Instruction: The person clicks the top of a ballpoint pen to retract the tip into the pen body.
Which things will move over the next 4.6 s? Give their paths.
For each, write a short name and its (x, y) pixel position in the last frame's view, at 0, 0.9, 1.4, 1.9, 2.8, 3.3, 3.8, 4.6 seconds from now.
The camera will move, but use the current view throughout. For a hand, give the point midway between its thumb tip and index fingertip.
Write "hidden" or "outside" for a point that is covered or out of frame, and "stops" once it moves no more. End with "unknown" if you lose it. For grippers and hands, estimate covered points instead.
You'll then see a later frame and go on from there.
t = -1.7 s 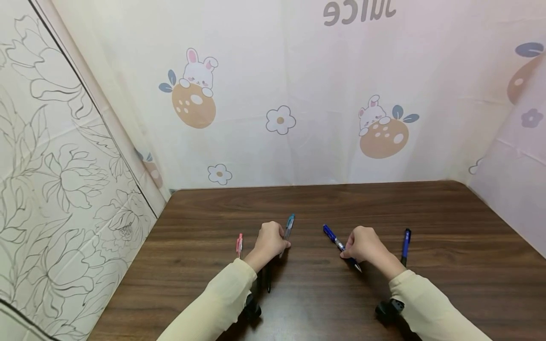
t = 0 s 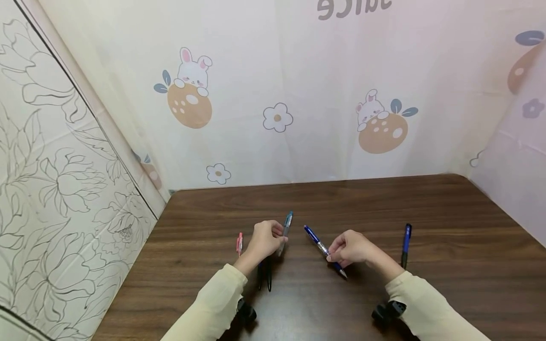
blue pen with silver band: (325, 251) (314, 249) (310, 252) (305, 251) (301, 254) stops
left hand: (294, 236) (302, 231) (305, 225) (304, 222) stops
right hand: (338, 261) (325, 258) (319, 260) (313, 259) (308, 266) (305, 270) stops

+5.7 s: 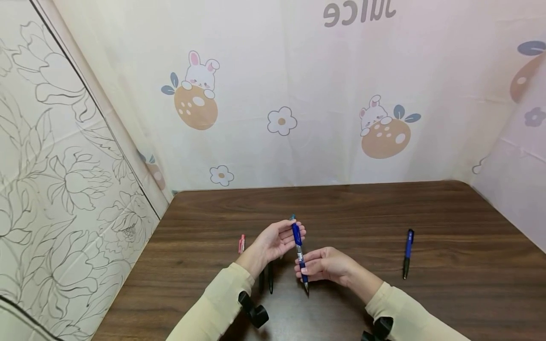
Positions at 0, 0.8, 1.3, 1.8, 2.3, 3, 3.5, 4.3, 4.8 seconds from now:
blue pen with silver band: (300, 258) (302, 257) (301, 257) (302, 256) (304, 255) (308, 254) (309, 255) (314, 259) (315, 259)
left hand: (306, 223) (309, 222) (309, 220) (307, 218) (306, 220) (311, 223) (313, 226) (318, 234) (321, 236)
right hand: (307, 270) (306, 270) (306, 270) (307, 268) (310, 267) (318, 262) (333, 262) (365, 260) (386, 255)

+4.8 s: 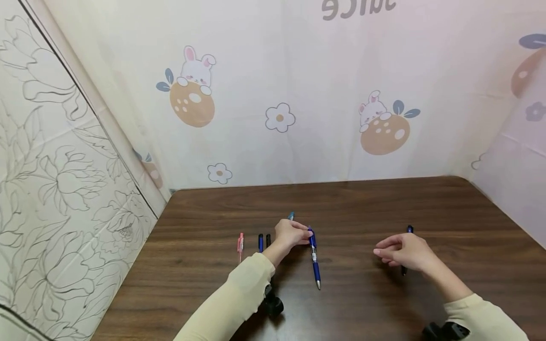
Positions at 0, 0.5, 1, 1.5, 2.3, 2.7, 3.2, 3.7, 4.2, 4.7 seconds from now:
blue pen with black grip: (407, 250) (407, 250) (407, 251) (408, 251) (401, 251) (398, 250) (387, 248) (373, 248) (360, 249) (349, 251)
left hand: (320, 234) (320, 235) (319, 237) (318, 237) (312, 236) (312, 234) (311, 235) (309, 234) stops
right hand: (386, 253) (406, 249) (414, 249) (416, 252) (411, 253) (409, 255) (397, 252) (384, 253) (372, 253) (359, 255)

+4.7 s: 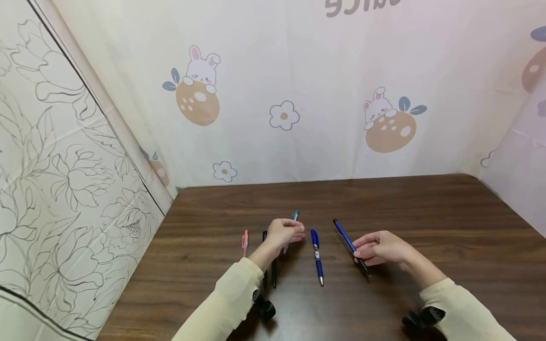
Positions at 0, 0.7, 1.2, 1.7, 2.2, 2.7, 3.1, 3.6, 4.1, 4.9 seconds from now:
blue pen with black grip: (352, 248) (335, 254) (328, 256) (323, 254) (316, 252) (315, 252) (313, 254) stops
left hand: (312, 228) (314, 226) (319, 223) (318, 219) (315, 215) (315, 213) (317, 215) stops
right hand: (363, 253) (347, 259) (339, 260) (332, 261) (325, 258) (322, 262) (320, 263) stops

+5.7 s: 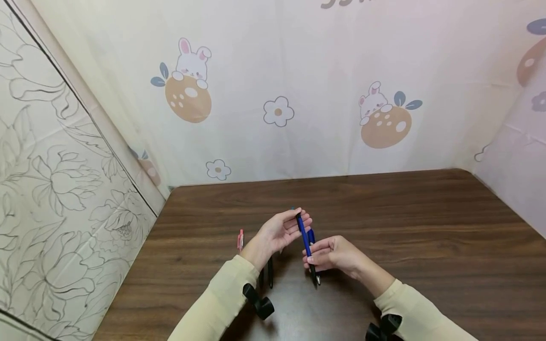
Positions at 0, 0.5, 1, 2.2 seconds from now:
blue pen with black grip: (308, 249) (306, 249) (309, 250) (337, 252)
left hand: (311, 211) (310, 211) (309, 213) (289, 226)
right hand: (315, 260) (315, 254) (318, 254) (347, 258)

